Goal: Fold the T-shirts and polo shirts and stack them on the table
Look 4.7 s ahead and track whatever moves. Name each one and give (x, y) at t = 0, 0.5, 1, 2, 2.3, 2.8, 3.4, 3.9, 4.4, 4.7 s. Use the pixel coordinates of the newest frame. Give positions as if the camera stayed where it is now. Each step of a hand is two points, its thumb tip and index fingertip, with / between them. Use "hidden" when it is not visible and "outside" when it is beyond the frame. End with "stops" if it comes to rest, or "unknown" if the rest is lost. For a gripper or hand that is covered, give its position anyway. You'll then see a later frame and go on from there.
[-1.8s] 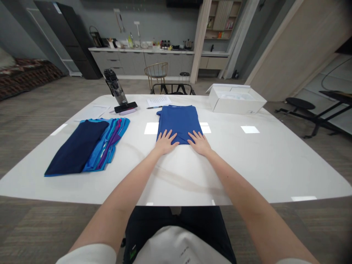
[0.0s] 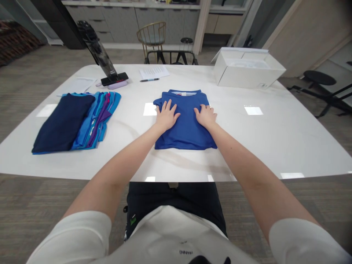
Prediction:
folded royal blue T-shirt: (185, 117) (194, 118) (258, 120) (276, 116) (270, 117) stops
navy T-shirt with patterned shoulders: (64, 122) (64, 122) (64, 122) (64, 122) (64, 122) (64, 122) (57, 120) (126, 98) (170, 107) (182, 115)
left hand: (180, 115)/(177, 106) (195, 116)/(190, 109) (254, 118)/(252, 113) (246, 116)/(244, 110) (209, 113)/(209, 112) (105, 111)/(108, 109) (65, 109)/(73, 110) (161, 93)/(164, 95) (200, 119)/(202, 122) (183, 109)/(180, 108)
right hand: (195, 108)/(201, 107) (205, 108)/(207, 107) (269, 111)/(269, 109) (256, 106)/(255, 104) (215, 109)/(213, 107) (125, 113)/(126, 114) (108, 118)/(108, 118) (174, 104)/(174, 106) (197, 99)/(197, 98) (193, 113)/(192, 107)

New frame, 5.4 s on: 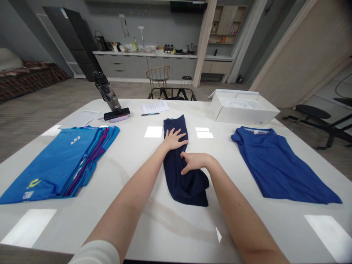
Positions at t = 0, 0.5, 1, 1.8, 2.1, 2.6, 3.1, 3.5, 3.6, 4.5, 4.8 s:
navy T-shirt with patterned shoulders: (179, 160) (182, 164) (179, 169) (176, 167) (177, 168) (177, 168) (179, 168) (179, 169) (179, 168) (189, 164) (193, 163)
left hand: (188, 142)/(186, 134) (191, 134)/(192, 136) (190, 138)/(189, 140) (185, 132)/(182, 135) (188, 135)/(186, 137) (191, 139)/(190, 141) (182, 138)/(182, 138) (181, 136)/(180, 136) (180, 133)/(179, 134) (184, 137)/(184, 135) (173, 137)/(176, 134)
right hand: (182, 175)/(180, 161) (185, 176)/(184, 165) (179, 190)/(187, 186) (190, 135)/(188, 139) (187, 140)/(191, 143) (190, 138)/(192, 142) (196, 141)/(197, 139) (196, 142)/(197, 136) (193, 143)/(194, 134) (204, 132)/(205, 133) (210, 131)/(213, 127)

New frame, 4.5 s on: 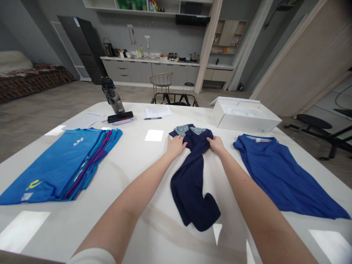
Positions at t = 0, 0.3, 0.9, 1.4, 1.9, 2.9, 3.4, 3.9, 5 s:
navy T-shirt with patterned shoulders: (190, 170) (193, 169) (179, 168) (177, 152) (174, 154) (175, 149) (175, 151) (175, 152) (174, 164)
left hand: (186, 142)/(186, 141) (175, 142)/(178, 139) (153, 143)/(152, 137) (141, 140)/(143, 135) (158, 140)/(154, 134) (171, 154)/(174, 155) (170, 166)/(171, 164) (178, 182)/(183, 170) (158, 190)/(169, 189)
right hand: (206, 138)/(206, 139) (212, 138)/(215, 134) (174, 134)/(176, 133) (212, 135)/(212, 136) (195, 142)/(195, 143) (183, 152)/(178, 148) (203, 164)/(202, 162) (203, 177)/(197, 172) (200, 193)/(200, 192)

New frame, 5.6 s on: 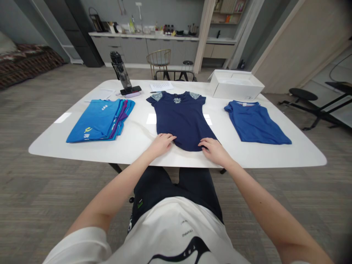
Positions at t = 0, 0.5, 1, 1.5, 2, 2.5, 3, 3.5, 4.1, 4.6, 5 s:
navy T-shirt with patterned shoulders: (181, 120) (181, 123) (180, 124) (181, 124) (181, 125) (181, 125) (181, 126) (181, 131) (181, 139) (181, 139) (183, 136)
left hand: (170, 143)/(176, 139) (159, 139)/(164, 142) (158, 145)/(163, 148) (163, 152)/(167, 152) (163, 149)/(166, 149) (162, 153)/(165, 152) (160, 151)/(165, 149) (170, 141)/(168, 135) (168, 102)/(161, 98) (171, 98)/(166, 95) (189, 95)/(190, 93)
right hand: (204, 147)/(200, 145) (203, 150)/(201, 147) (190, 152)/(188, 149) (190, 152)/(189, 148) (191, 154)/(189, 149) (191, 154)/(189, 149) (194, 147)/(195, 145) (201, 138)/(205, 136) (190, 100)/(194, 99) (194, 97)/(198, 97) (205, 97)/(207, 97)

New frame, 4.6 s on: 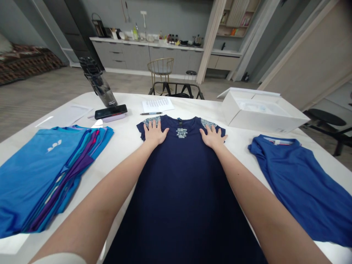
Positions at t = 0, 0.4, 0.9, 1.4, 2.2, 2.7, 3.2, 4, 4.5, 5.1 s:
navy T-shirt with patterned shoulders: (181, 183) (183, 178) (184, 178) (181, 180) (178, 176) (174, 178) (173, 177) (171, 167) (170, 170) (169, 172)
left hand: (168, 128)/(161, 120) (195, 123)/(196, 119) (197, 119)/(198, 118) (190, 109)/(191, 108) (174, 122)/(174, 124) (168, 126)/(167, 120) (182, 169)/(185, 156) outside/(216, 256) outside outside
right hand: (202, 128)/(207, 125) (218, 128)/(220, 126) (223, 130)/(223, 133) (184, 114)/(186, 119) (188, 117)/(188, 116) (185, 119)/(188, 115) (186, 155)/(183, 150) (223, 244)/(216, 237) outside/(233, 257) outside

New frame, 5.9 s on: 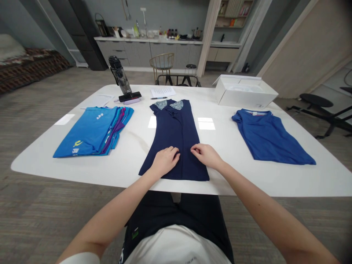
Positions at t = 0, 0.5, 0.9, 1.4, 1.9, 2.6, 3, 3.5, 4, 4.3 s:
navy T-shirt with patterned shoulders: (175, 138) (176, 139) (175, 140) (177, 139) (182, 138) (181, 144) (182, 142) stops
left hand: (179, 154)/(178, 152) (181, 146)/(182, 141) (157, 107)/(155, 104) (155, 103)/(154, 106) (182, 93)/(182, 96) (182, 117)/(182, 111) (177, 125)/(177, 122) (172, 133)/(172, 131) (170, 144)/(166, 142) (169, 149)/(165, 150)
right hand: (192, 150)/(191, 152) (179, 124)/(180, 122) (167, 108)/(167, 108) (164, 102)/(164, 102) (182, 98)/(181, 99) (188, 105)/(189, 106) (187, 110)/(188, 107) (180, 128)/(178, 127) (173, 137)/(168, 135) (170, 138)/(168, 138)

